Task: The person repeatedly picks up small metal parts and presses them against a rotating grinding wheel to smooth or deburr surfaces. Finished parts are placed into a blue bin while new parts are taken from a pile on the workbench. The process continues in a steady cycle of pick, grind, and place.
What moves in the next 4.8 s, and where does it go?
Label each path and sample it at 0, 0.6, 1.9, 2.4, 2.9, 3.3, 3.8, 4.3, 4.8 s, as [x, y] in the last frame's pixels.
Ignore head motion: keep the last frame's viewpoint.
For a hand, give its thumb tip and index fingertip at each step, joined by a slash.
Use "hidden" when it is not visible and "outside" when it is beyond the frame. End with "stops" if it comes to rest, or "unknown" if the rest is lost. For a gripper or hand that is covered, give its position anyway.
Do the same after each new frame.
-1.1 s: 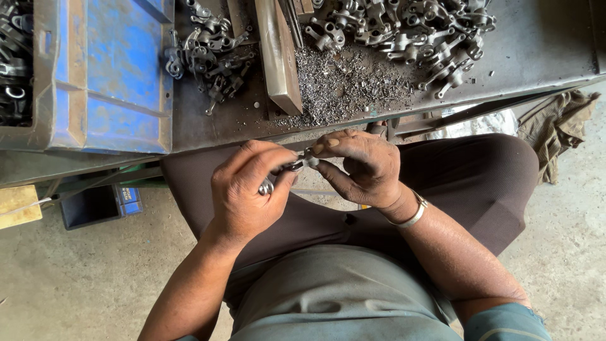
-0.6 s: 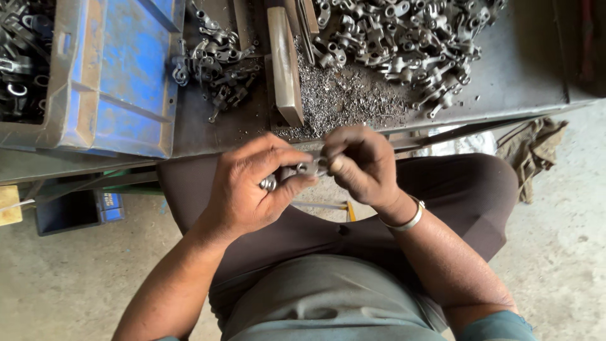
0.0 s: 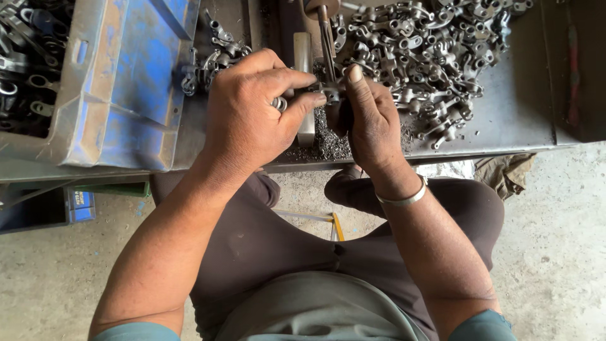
metal rocker arm: [324, 92] [323, 74] [423, 136] hidden hidden hidden hidden hidden hidden
metal rocker arm: [279, 103] [275, 79] [256, 153] stops
metal rocker arm: hidden hidden hidden [336, 102] [324, 83] [327, 67] [447, 122] [423, 158] [377, 193]
metal rocker arm: hidden hidden hidden hidden hidden hidden [294, 174] [316, 198] [362, 170]
left hand: [322, 99]/[311, 81] [322, 78]/[312, 58] [241, 113]/[239, 97] [331, 115]/[320, 92] [326, 93]/[309, 72] [317, 66]/[309, 53] [282, 168]/[279, 154] [343, 199]/[346, 184] [381, 176]/[374, 154]
right hand: [355, 69]/[336, 97] [354, 33]/[330, 80] [430, 131]/[430, 119] [354, 92]/[359, 86] [361, 54]/[333, 99] [350, 26]/[324, 62] [409, 121]/[435, 122] [444, 151]/[430, 134] [393, 182]/[380, 154]

